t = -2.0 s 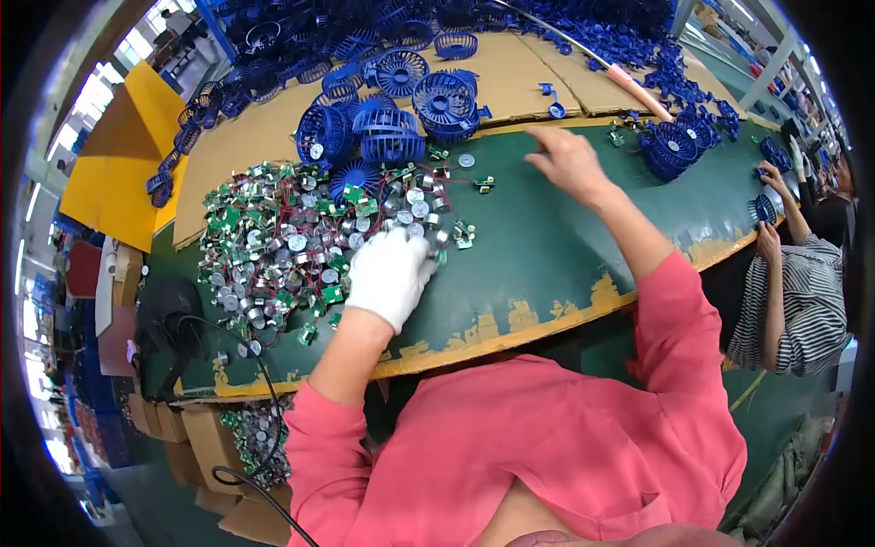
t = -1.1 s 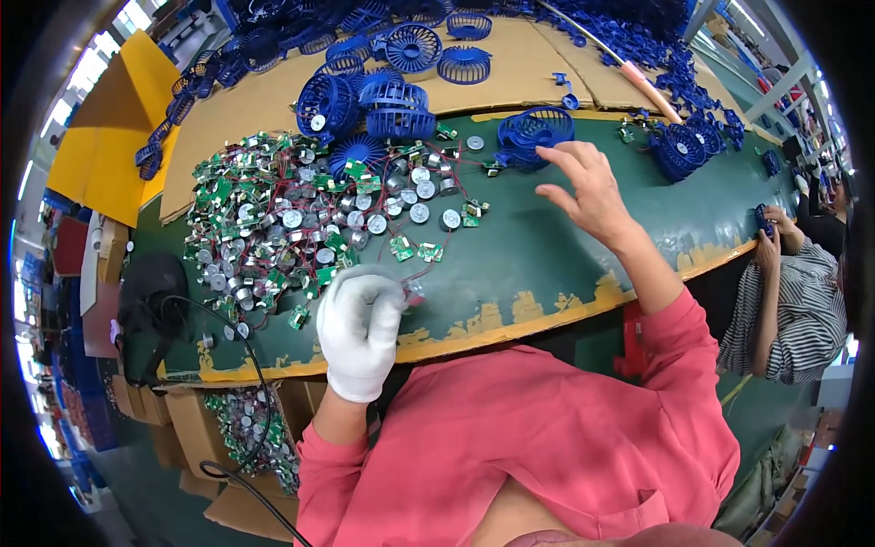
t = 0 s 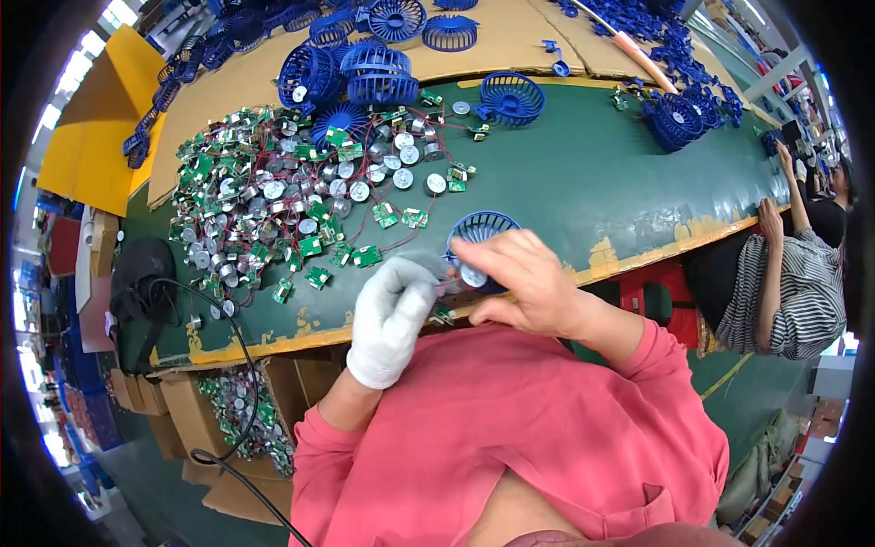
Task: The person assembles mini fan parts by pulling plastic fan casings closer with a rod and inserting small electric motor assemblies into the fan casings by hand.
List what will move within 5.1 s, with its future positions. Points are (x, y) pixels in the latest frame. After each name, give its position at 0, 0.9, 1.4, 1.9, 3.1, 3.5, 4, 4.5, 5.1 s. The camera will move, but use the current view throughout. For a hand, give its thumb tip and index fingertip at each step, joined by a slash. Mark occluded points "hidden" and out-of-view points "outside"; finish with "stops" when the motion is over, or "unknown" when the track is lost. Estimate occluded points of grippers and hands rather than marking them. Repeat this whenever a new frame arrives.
blue fan casing: (484, 246) (483, 252) (485, 254) (492, 247) (672, 116) stops
blue fan casing: (511, 100) (511, 100) (511, 100) (511, 100) (492, 239) stops
small motor with wired circuit board: (472, 273) (496, 249) (487, 257) (489, 247) hidden hidden hidden hidden hidden
small motor with wired circuit board: hidden hidden hidden hidden (314, 239) (453, 280) (497, 236) (490, 248) (492, 247)
left hand: (422, 286)/(428, 288) (468, 298)/(459, 249) (455, 286)/(457, 263) (445, 246)/(443, 216) (334, 240)/(294, 211) (437, 289)/(453, 264) (473, 292)/(462, 241) (459, 284)/(460, 260) (457, 282)/(454, 250)
right hand: (468, 314)/(459, 253) (490, 258)/(489, 233) (488, 274)/(496, 259) (490, 265)/(482, 234) (508, 295)/(521, 283) (489, 304)/(499, 273) (497, 251)/(492, 227) (491, 266)/(489, 244) (493, 265)/(495, 241)

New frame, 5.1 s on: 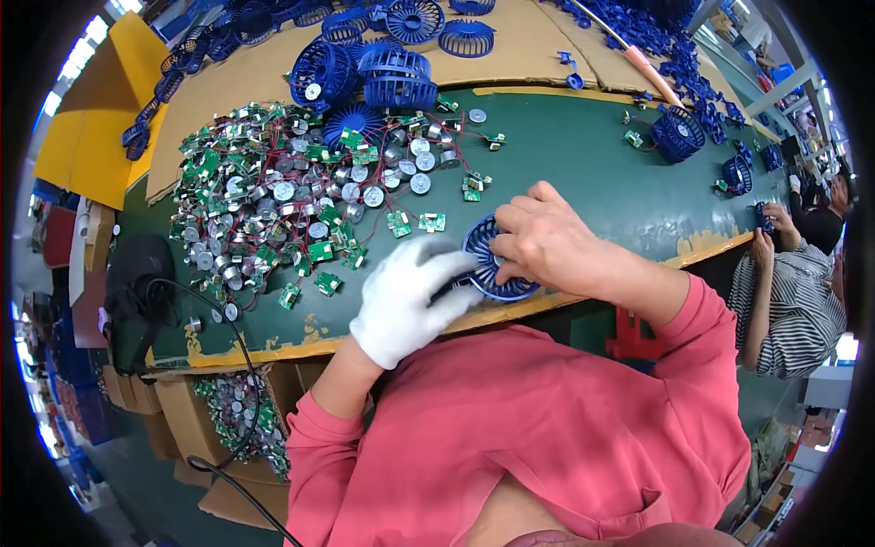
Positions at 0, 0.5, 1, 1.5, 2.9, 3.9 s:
blue fan casing: (399, 92) (381, 88) (457, 93) (513, 132) (518, 246) (518, 248)
small motor with wired circuit board: hidden hidden hidden (325, 95) (521, 256) (519, 255)
left hand: (472, 293)/(470, 262) (408, 179)/(397, 165) (408, 167)/(394, 160) (351, 111)/(335, 97) (492, 291)/(486, 263) (492, 284)/(483, 269)
right hand: (505, 276)/(508, 253) (392, 116)/(354, 84) (476, 104)/(488, 72) (530, 168)/(537, 144) (526, 260)/(510, 240) (523, 264)/(503, 244)

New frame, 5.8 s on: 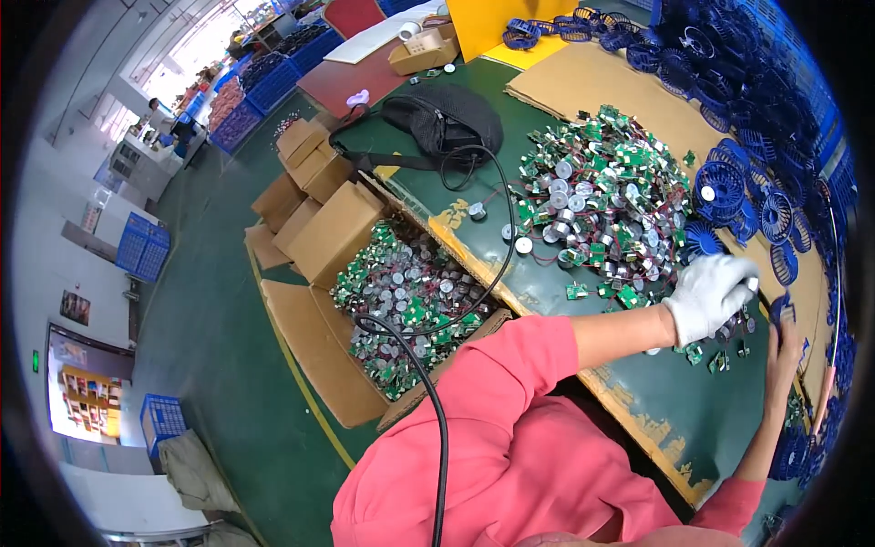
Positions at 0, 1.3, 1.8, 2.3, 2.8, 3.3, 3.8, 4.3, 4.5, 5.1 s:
blue fan casing: (782, 312) (691, 433) (693, 426) (710, 428) (691, 422) (714, 425) (745, 436) (771, 444) stops
blue fan casing: (783, 263) (783, 263) (783, 263) (783, 263) (783, 263) (783, 263) (783, 263) (783, 249) (780, 251) (726, 423)
small motor with wired circuit board: (751, 284) (739, 349) (681, 417) (687, 426) (672, 422) (700, 421) hidden hidden hidden (767, 446)
small motor with wired circuit board: hidden hidden hidden hidden hidden hidden (670, 293) (722, 273) (718, 262) (697, 376)
left hand: (751, 286)/(754, 269) (730, 357)/(747, 318) (670, 418)/(692, 415) (659, 433)/(690, 419) (651, 419)/(668, 409) (670, 370)/(685, 356) (664, 335)/(665, 320) (730, 279)/(729, 256) (722, 276)/(716, 247) (693, 386)/(700, 358)
right hand: (774, 334)/(780, 325) (645, 445)/(669, 423) (663, 457)/(674, 442) (683, 434)/(700, 417) (670, 430)/(683, 415) (699, 432)/(712, 427) (770, 355)/(781, 339) (757, 257)/(787, 230) (758, 258)/(785, 232) (728, 433)/(742, 408)

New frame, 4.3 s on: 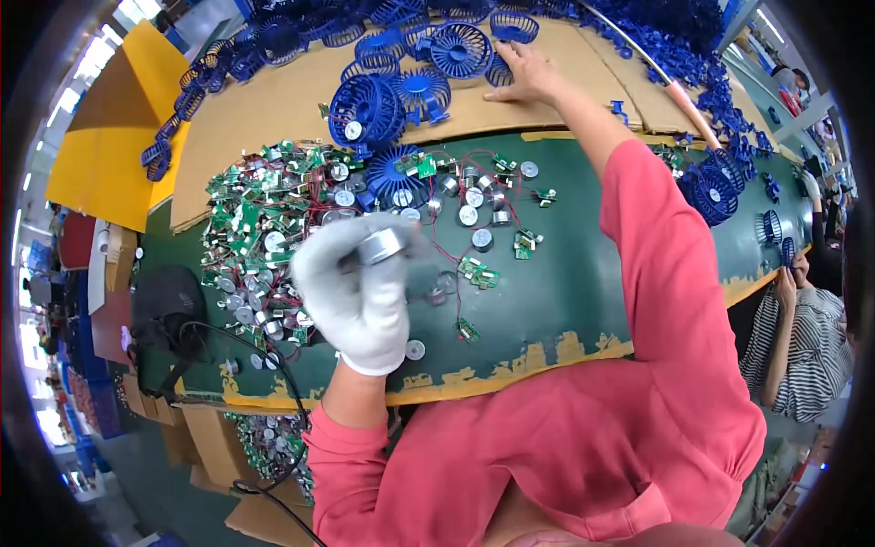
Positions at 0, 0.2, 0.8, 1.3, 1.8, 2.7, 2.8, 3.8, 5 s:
blue fan casing: (500, 66) (500, 71) (585, 296) (569, 329) (559, 321) (605, 291) (622, 277) hidden (690, 234)
blue fan casing: (461, 51) (461, 51) (461, 51) (461, 51) (461, 51) (461, 51) (461, 51) (471, 54) (591, 320)
small motor with wired circuit board: (381, 246) (379, 227) (492, 341) (539, 350) (556, 318) (598, 287) (614, 273) hidden (686, 226)
small motor with wired circuit board: hidden hidden hidden hidden (413, 350) (431, 308) (430, 307) (544, 365) (501, 345)
left hand: (397, 239)/(374, 216) (395, 235)/(363, 215) (492, 343)/(467, 320) (525, 356)/(534, 342) (530, 350)/(530, 312) (425, 313)/(427, 289) (426, 314)/(429, 290) (546, 377)/(554, 363) (473, 321)/(457, 267)
right hand: (487, 97)/(497, 42) (489, 97)/(497, 45) (613, 274)/(605, 237) (558, 337)/(552, 310) (555, 324)/(550, 302) (589, 292)/(596, 269) (607, 279)/(614, 258) (477, 86)/(476, 79) (595, 348)/(590, 343)

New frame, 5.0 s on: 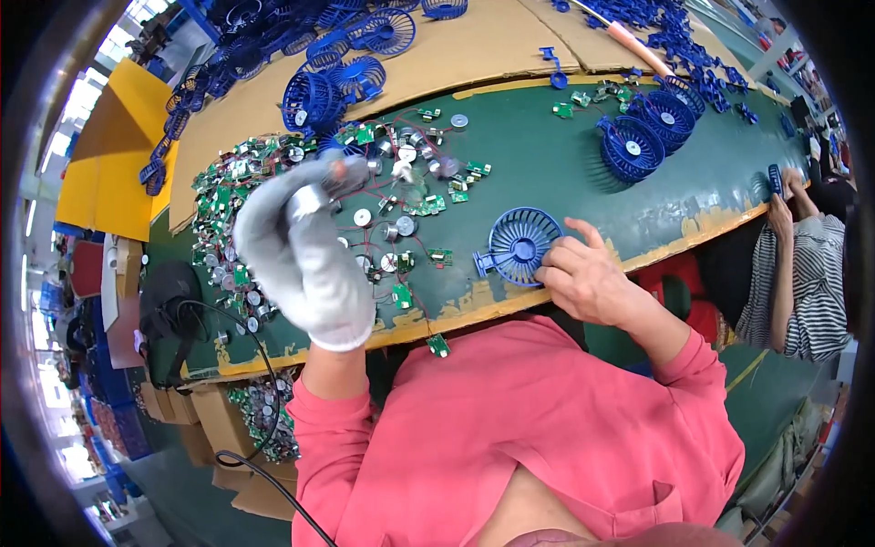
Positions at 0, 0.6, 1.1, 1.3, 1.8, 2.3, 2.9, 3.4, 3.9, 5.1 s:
blue fan casing: (526, 246) (533, 256) (542, 245) (533, 246) (533, 255) (530, 255) (634, 140) stops
blue fan casing: (360, 79) (360, 79) (360, 79) (360, 79) (360, 79) (360, 79) (360, 79) (360, 79) (362, 82) (527, 256)
small motor with wired circuit board: (308, 204) (301, 184) (532, 282) (530, 268) (532, 254) (533, 259) (636, 146) stops
small motor with wired circuit board: hidden hidden hidden hidden hidden hidden hidden (213, 192) (293, 191) (296, 175)
left hand: (315, 206)/(308, 173) (295, 228)/(263, 155) (517, 301)/(518, 279) (512, 295)/(515, 268) (503, 292)/(504, 268) (505, 290)/(504, 271) (396, 247)/(375, 233) (234, 193)/(228, 178) (300, 200)/(289, 176) (306, 177)/(301, 150)
right hand: (553, 284)/(543, 278) (534, 304)/(546, 285) (504, 314)/(509, 254) (524, 282)/(524, 254) (538, 272)/(531, 251) (534, 274)/(534, 256) (635, 146)/(645, 137) (520, 125)/(523, 110) (395, 107)/(351, 66) (515, 232)/(503, 214)

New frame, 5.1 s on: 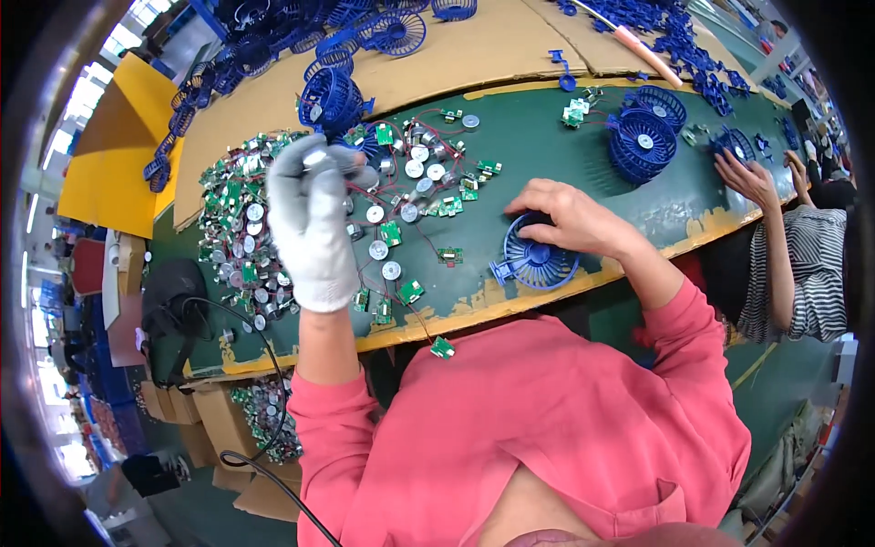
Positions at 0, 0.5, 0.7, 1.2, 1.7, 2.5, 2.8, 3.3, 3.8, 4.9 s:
blue fan casing: (540, 252) (527, 255) (506, 286) (528, 271) (539, 250) (540, 255) (536, 251) (540, 252) (532, 245) (641, 131)
small motor with wired circuit board: (319, 161) (398, 183) (506, 247) (552, 245) (556, 241) (552, 239) (547, 236) (554, 237) (526, 238) hidden
left hand: (330, 163)/(323, 137) (422, 202)/(402, 152) (505, 254)/(498, 213) (539, 276)/(511, 215) (523, 270)/(520, 262) (523, 263)/(518, 253) (521, 260)/(516, 250) (525, 263)/(520, 254) (506, 272)/(509, 251) (530, 252)/(525, 238)
right hand: (527, 228)/(516, 210) (500, 229)/(475, 180) (513, 277)/(499, 199) (552, 254)/(535, 226) (559, 253)/(549, 235) (551, 248)/(543, 231) (553, 245)/(545, 227) (558, 248)/(552, 227) (530, 278)/(527, 246) (619, 140)/(614, 100)

